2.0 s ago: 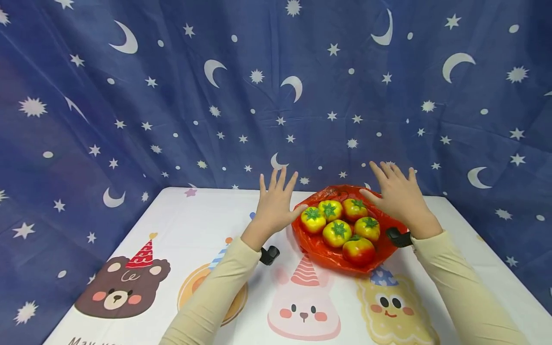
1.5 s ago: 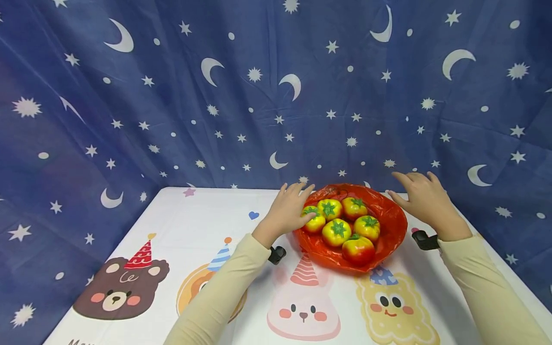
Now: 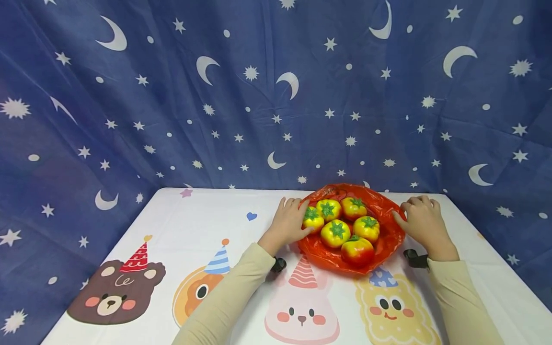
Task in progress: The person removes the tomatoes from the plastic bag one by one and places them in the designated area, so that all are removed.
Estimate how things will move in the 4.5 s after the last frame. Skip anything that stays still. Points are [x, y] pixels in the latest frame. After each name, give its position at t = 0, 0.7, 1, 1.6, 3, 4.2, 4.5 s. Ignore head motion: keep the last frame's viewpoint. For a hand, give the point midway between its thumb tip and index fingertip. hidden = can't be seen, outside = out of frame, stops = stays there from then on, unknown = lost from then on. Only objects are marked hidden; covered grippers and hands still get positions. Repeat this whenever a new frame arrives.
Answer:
left hand: [310, 214] [313, 203] [312, 200] [309, 202] [308, 215] [309, 211] [308, 209]
right hand: [398, 214] [399, 213] [399, 213] [399, 213] [394, 207] stops

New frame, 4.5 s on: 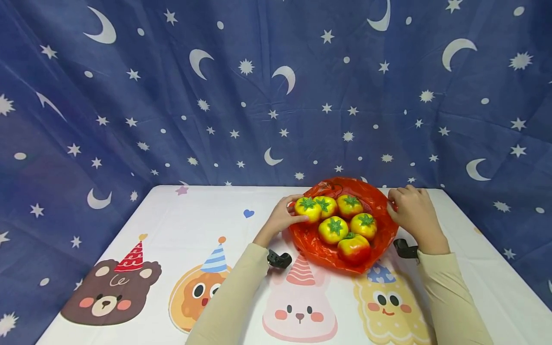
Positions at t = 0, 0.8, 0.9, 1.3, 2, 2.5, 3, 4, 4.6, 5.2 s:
yellow-red tomato: [308, 210] [308, 209] [307, 208] [302, 202] [297, 200] [291, 198] [281, 195] [254, 190] [237, 189] [229, 189]
left hand: [306, 206] [305, 204] [305, 204] [301, 199] [295, 197] [290, 195] [280, 192] [253, 187] [235, 187] [227, 185]

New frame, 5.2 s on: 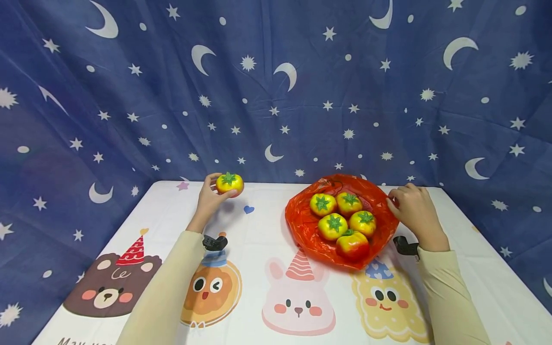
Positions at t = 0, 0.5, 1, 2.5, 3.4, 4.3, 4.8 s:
yellow-red tomato: [229, 185] [225, 185] [219, 191] [217, 198] stops
left hand: [227, 182] [222, 182] [215, 189] [213, 195] [202, 190] [199, 172] [224, 167]

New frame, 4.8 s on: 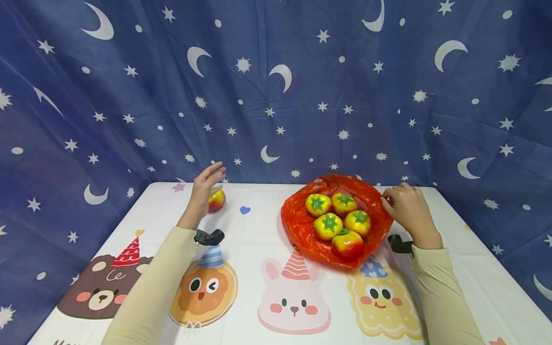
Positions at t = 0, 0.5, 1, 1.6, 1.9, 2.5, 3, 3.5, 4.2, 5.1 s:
left hand: [220, 168] [250, 168] [277, 169] [293, 169] [302, 171] [308, 180] [309, 185] [311, 188] [312, 194] [314, 196]

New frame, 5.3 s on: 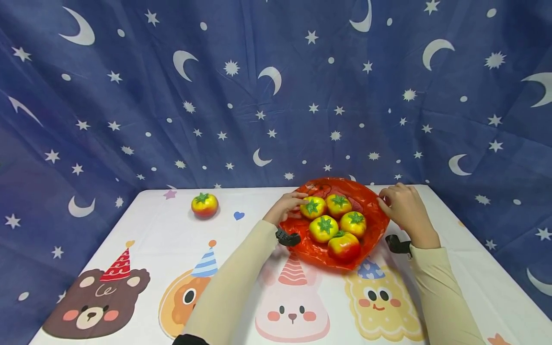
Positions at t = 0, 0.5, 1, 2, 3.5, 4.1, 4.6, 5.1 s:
yellow-red tomato: [313, 207] [313, 208] [314, 209] [314, 209] [312, 200] [297, 195] [287, 195] [279, 197]
left hand: [308, 199] [309, 200] [309, 201] [310, 201] [306, 193] [291, 188] [280, 189] [271, 190]

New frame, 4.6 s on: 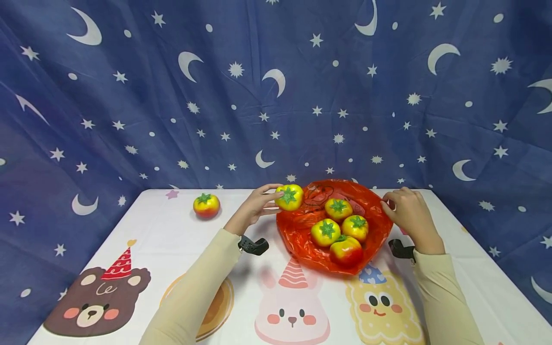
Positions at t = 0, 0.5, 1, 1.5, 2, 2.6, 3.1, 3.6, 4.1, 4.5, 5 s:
yellow-red tomato: [289, 197] [281, 198] [272, 199] [256, 199] [238, 198] [215, 198] [194, 199] [178, 204] [169, 210] [167, 216] [170, 220]
left hand: [282, 190] [273, 192] [264, 192] [248, 192] [228, 192] [206, 191] [183, 193] [168, 200] [159, 208] [158, 213] [160, 217]

